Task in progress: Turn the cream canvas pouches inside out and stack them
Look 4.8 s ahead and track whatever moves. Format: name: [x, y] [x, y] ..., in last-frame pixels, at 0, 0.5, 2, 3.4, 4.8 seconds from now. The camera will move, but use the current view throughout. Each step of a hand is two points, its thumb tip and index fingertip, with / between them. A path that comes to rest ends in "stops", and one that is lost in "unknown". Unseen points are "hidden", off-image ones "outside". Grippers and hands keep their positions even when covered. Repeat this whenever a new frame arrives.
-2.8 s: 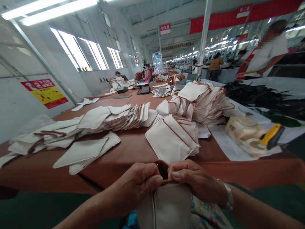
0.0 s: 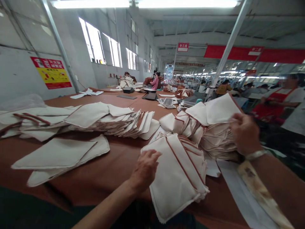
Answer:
cream canvas pouch with brown trim: [222, 110] [231, 115] stops
left hand: [159, 166]/[163, 158] [172, 183]/[174, 185] outside outside outside
right hand: [224, 119]/[225, 116] [181, 155]/[180, 150] outside outside unknown

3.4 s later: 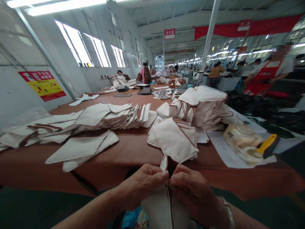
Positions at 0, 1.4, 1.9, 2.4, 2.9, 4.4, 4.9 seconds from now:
cream canvas pouch with brown trim: [164, 205] [171, 208] [157, 199] [174, 165] [155, 175] [170, 205] [171, 209]
left hand: [168, 172]/[165, 189] [169, 176]/[164, 191] [162, 187]/[152, 188] unknown
right hand: [175, 187]/[171, 193] [179, 190]/[183, 198] [173, 187]/[179, 187] [168, 185]/[167, 170] [164, 194]/[169, 183] [171, 181]/[174, 187] [171, 185]/[173, 184]

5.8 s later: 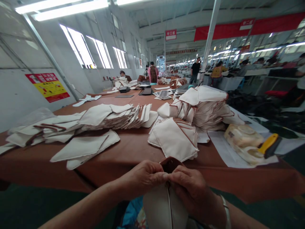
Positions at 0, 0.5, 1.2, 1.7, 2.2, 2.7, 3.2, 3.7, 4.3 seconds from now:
cream canvas pouch with brown trim: [165, 205] [168, 205] [165, 201] [160, 174] [198, 94] stops
cream canvas pouch with brown trim: [175, 139] [175, 139] [175, 139] [175, 139] [175, 139] [172, 144] [164, 169] [149, 214] [161, 208]
left hand: [172, 175]/[162, 186] [172, 186]/[164, 192] [166, 172]/[163, 190] [156, 153]/[156, 150] [159, 156]/[161, 149] [175, 140]/[180, 131] [153, 158]/[155, 159] [152, 190]/[151, 190] [160, 186]/[158, 189]
right hand: [175, 184]/[169, 187] [178, 176]/[173, 183] [174, 183]/[176, 190] [163, 155]/[159, 154] [190, 119]/[191, 120] [177, 140]/[175, 140] [172, 168]/[174, 166] [157, 184]/[159, 189] [163, 176]/[163, 185]

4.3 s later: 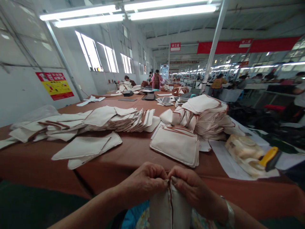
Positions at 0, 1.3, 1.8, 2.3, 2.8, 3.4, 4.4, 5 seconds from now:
cream canvas pouch with brown trim: [170, 207] [170, 213] [170, 216] [168, 220] [166, 221] [170, 217] [174, 223] [175, 220]
left hand: [169, 187]/[167, 189] [181, 180]/[178, 195] [180, 191]/[172, 199] [178, 194]/[173, 196] [180, 197]/[175, 203] [179, 203]/[176, 209] [183, 214]/[174, 221] [168, 197]/[163, 202]
right hand: [172, 177]/[171, 187] [184, 192]/[177, 193] [189, 188]/[183, 182] [184, 195]/[176, 196] [179, 197]/[172, 198] [192, 194]/[187, 192] [190, 182]/[183, 190] [187, 205]/[186, 205]

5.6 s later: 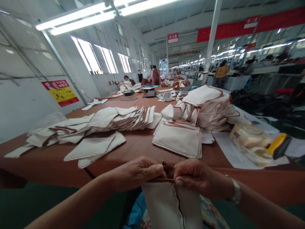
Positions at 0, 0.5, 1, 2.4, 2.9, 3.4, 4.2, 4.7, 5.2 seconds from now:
cream canvas pouch with brown trim: [173, 204] [177, 202] [157, 203] [170, 189] [175, 193] [175, 197] [177, 207] [178, 210] [185, 211]
left hand: [167, 171]/[161, 190] [164, 193]/[154, 194] [137, 197]/[139, 190] [172, 174]/[171, 178] [170, 175]/[169, 180] [169, 175]/[171, 182] [178, 189]/[170, 195] [180, 182]/[175, 195] [185, 193]/[177, 203]
right hand: [178, 183]/[181, 190] [186, 175]/[185, 178] [181, 178]/[182, 179] [172, 167]/[175, 174] [172, 172]/[177, 180] [175, 170]/[179, 180] [178, 183]/[176, 186] [187, 194]/[178, 197] [189, 183]/[190, 199]

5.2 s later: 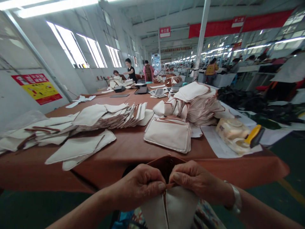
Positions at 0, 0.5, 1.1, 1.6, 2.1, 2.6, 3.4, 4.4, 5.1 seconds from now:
cream canvas pouch with brown trim: [168, 204] [166, 206] [153, 164] [177, 116] [189, 92] stops
cream canvas pouch with brown trim: [167, 134] [167, 134] [167, 134] [167, 134] [163, 133] [162, 136] [107, 160] [150, 189] [149, 190]
left hand: [168, 186]/[162, 197] [168, 181]/[156, 191] [149, 149]/[147, 160] unknown
right hand: [173, 177]/[174, 191] [169, 183]/[175, 191] [154, 169]/[150, 158] unknown

